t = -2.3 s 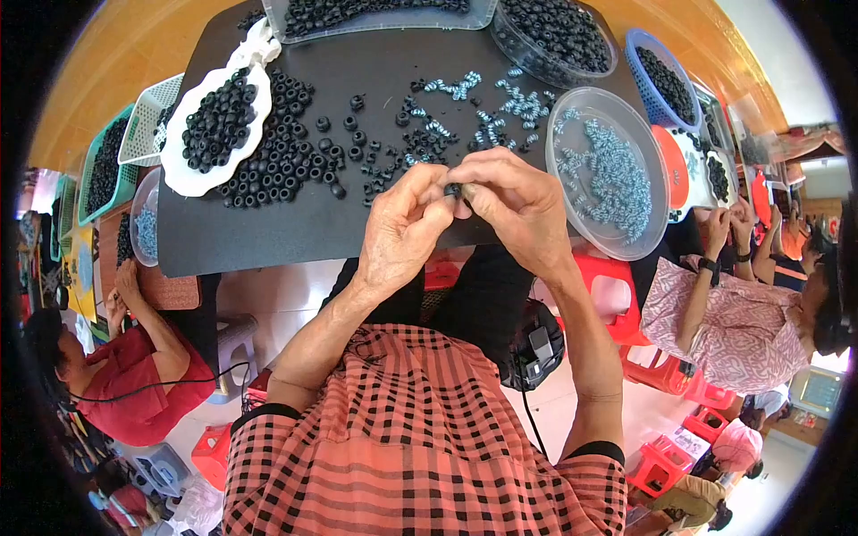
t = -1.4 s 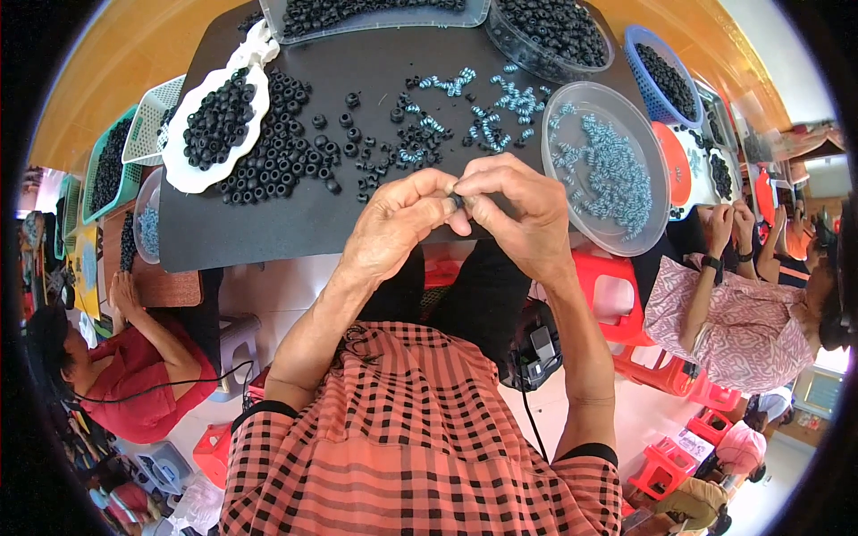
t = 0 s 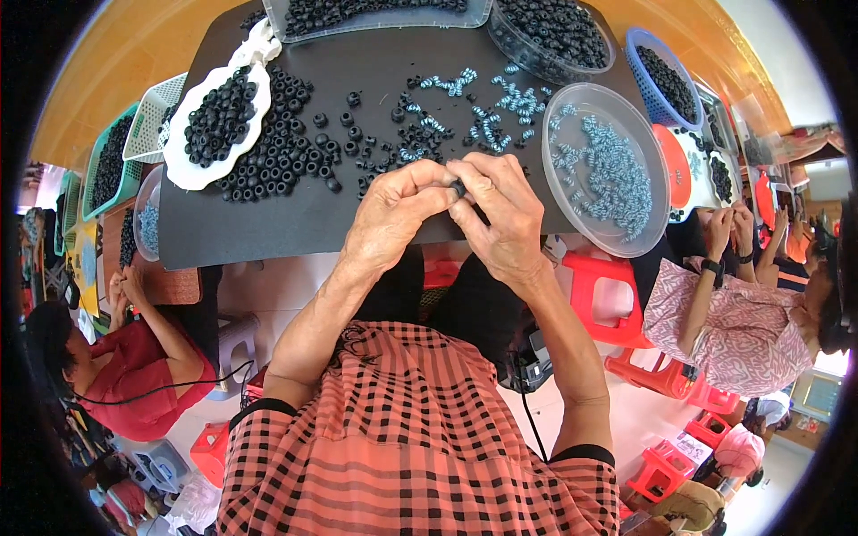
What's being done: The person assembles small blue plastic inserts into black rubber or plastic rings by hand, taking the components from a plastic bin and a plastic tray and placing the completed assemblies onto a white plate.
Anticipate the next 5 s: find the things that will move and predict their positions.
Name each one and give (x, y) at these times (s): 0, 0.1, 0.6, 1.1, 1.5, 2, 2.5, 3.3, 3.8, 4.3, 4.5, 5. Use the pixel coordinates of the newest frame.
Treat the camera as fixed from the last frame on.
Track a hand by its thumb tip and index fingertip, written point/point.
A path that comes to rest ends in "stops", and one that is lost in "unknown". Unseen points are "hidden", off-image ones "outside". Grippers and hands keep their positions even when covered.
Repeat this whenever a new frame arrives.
black ring: (459, 188) (457, 189) (460, 187) (467, 179) (469, 170) (471, 158) (469, 153) (466, 175) (454, 192) hidden hidden hidden
left hand: (445, 192)/(457, 189) (445, 190)/(457, 190) (447, 181)/(450, 198) (442, 179)/(457, 183) (457, 180)/(466, 181) (464, 182)/(469, 181) (465, 165)/(466, 166) (454, 170)/(453, 186) (434, 182)/(437, 195) (437, 189)/(449, 201) (450, 184)/(464, 201) (466, 194)/(476, 204)
right hand: (458, 196)/(455, 163) (457, 195)/(456, 165) (451, 197)/(455, 164) (453, 191)/(457, 157) (457, 179)/(457, 153) (477, 162)/(469, 145) (472, 171)/(471, 148) (462, 188)/(468, 166) (447, 198)/(462, 185) (516, 108)/(526, 89) (582, 30)/(590, 24) (410, 83)/(399, 69)

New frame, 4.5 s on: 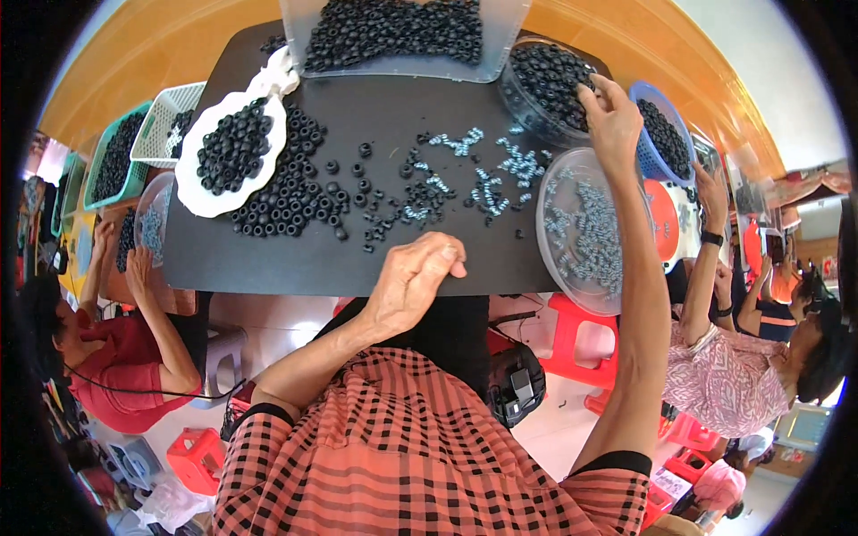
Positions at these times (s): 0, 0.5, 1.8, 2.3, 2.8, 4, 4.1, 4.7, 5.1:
black ring: (365, 150) (365, 150) (445, 229) (446, 240) (446, 243) (442, 245) (445, 245) (449, 247) (455, 248)
left hand: (446, 245)/(457, 258) (460, 255)/(468, 262) (434, 235)/(443, 216) (435, 238)/(454, 233) (441, 246)/(451, 238) (438, 248)/(450, 244) (439, 248)/(451, 244) (446, 249)/(452, 242) (449, 251)/(459, 241)
right hand: (583, 91)/(591, 84) (416, 140)/(406, 125) (453, 241)/(453, 220) (455, 245)/(459, 237) (574, 220)/(569, 212) (582, 213)/(578, 202) (576, 212)/(574, 201) (567, 200)/(564, 191) (528, 185)/(519, 175)

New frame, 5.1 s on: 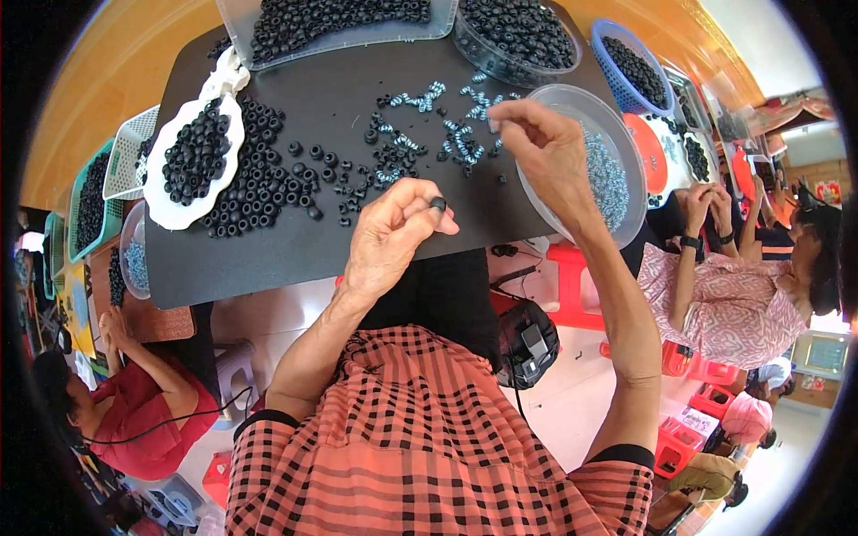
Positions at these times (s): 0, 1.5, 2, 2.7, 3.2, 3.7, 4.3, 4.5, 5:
black ring: (438, 204) (443, 207) (432, 199) (434, 194) (437, 190) (437, 193) (438, 191) stops
left hand: (433, 209)/(441, 197) (437, 216)/(445, 204) (426, 205)/(436, 195) (428, 199)/(438, 190) (429, 199)/(436, 194) (427, 203)/(431, 199) (432, 199)/(441, 193) (429, 192)/(441, 188) (428, 190)/(440, 187)
right hand: (504, 128)/(493, 119) (478, 122)/(470, 118) (468, 154)/(462, 141) (455, 188)/(451, 177) (454, 188)/(452, 181) (449, 194)/(453, 185) (451, 197)/(450, 185) (453, 195)/(449, 183) (451, 190)/(446, 181)

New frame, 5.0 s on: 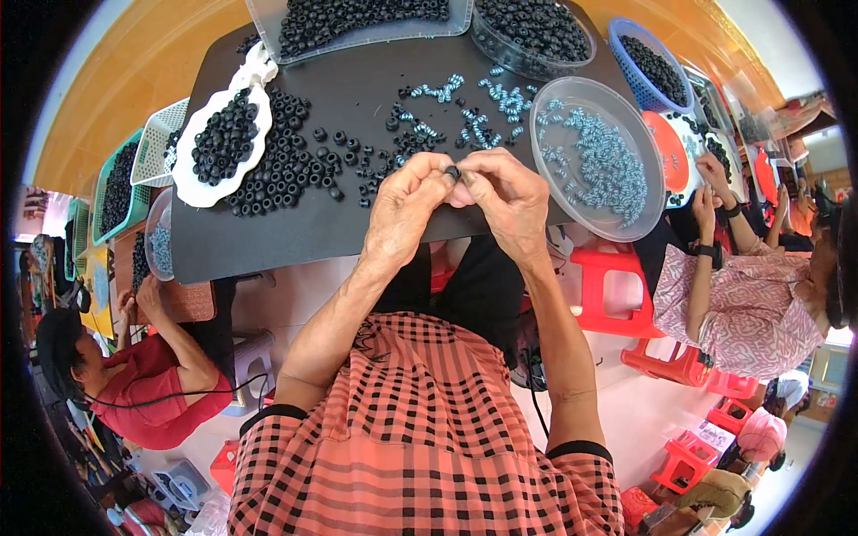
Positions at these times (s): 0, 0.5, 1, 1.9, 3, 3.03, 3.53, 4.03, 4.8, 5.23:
black ring: (452, 173) (453, 183) (460, 200) (450, 197) (434, 183) (434, 183) (433, 185) (434, 188) (436, 181) (432, 179)
left hand: (445, 176)/(457, 174) (449, 188)/(459, 184) (449, 210)/(460, 195) (443, 206)/(448, 193) (429, 191)/(436, 183) (431, 191)/(437, 183) (430, 195)/(436, 185) (431, 199)/(440, 185) (425, 185)/(439, 177) (422, 181)/(440, 178)
right hand: (467, 176)/(462, 167) (461, 195)/(462, 180) (473, 180)/(468, 173) (474, 103)/(471, 94) (452, 184)/(440, 175) (451, 184)/(441, 175) (452, 184)/(443, 173) (451, 191)/(440, 177) (441, 193)/(434, 162) (428, 195)/(430, 159)

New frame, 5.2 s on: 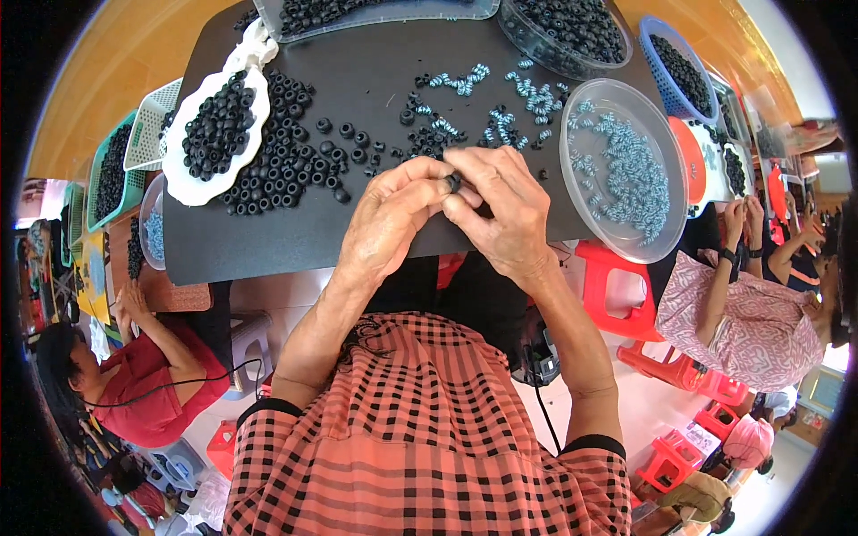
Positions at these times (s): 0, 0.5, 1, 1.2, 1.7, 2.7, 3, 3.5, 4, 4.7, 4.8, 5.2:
black ring: hidden hidden hidden hidden hidden (451, 173) (458, 183) (484, 214) (492, 197) (497, 191) (496, 192) (504, 195)
small blue insert: hidden hidden hidden hidden hidden hidden hidden hidden hidden (531, 186) (512, 197) (512, 193)
left hand: (442, 183)/(462, 180) (435, 169)/(456, 193) (420, 178)/(459, 197) (439, 187)/(462, 198) (467, 204)/(479, 212) (436, 182)/(465, 179) (442, 181)/(464, 177) (473, 212)/(492, 206) (486, 200)/(498, 197) (493, 192)/(505, 191) (490, 195)/(505, 189) (498, 202)/(509, 197)
right hand: (446, 197)/(453, 159) (451, 188)/(463, 161) (492, 138)/(502, 130) (562, 32)/(569, 31) (446, 78)/(433, 65) (459, 189)/(455, 165) (473, 198)/(478, 175) (498, 204)/(497, 192) (600, 168)/(595, 157) (538, 194)/(535, 178) (521, 202)/(518, 184) (519, 204)/(522, 193)

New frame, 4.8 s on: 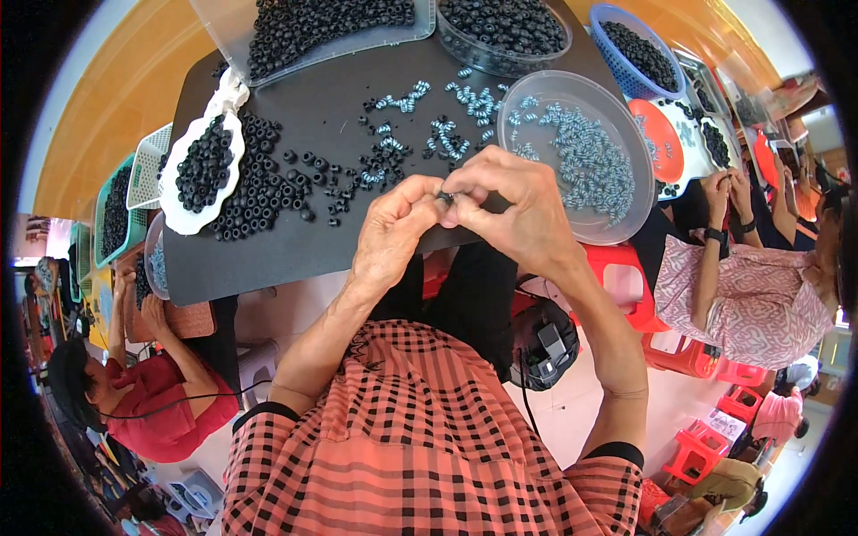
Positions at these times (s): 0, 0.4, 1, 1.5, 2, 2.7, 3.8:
black ring: (442, 197) (448, 198) (452, 202) (451, 202) (449, 203) (451, 202) (431, 210)
left hand: (437, 201)/(451, 194) (444, 206)/(455, 200) (447, 212)/(459, 203) (449, 213)/(457, 203) (448, 209)/(457, 203) (447, 210)/(457, 202) (425, 219)/(434, 209)
right hand: (460, 202)/(454, 186) (460, 205)/(462, 193) (464, 203)/(458, 195) (462, 202)/(459, 198) (456, 201)/(455, 199) (463, 197)/(457, 194) (454, 109)/(439, 100)

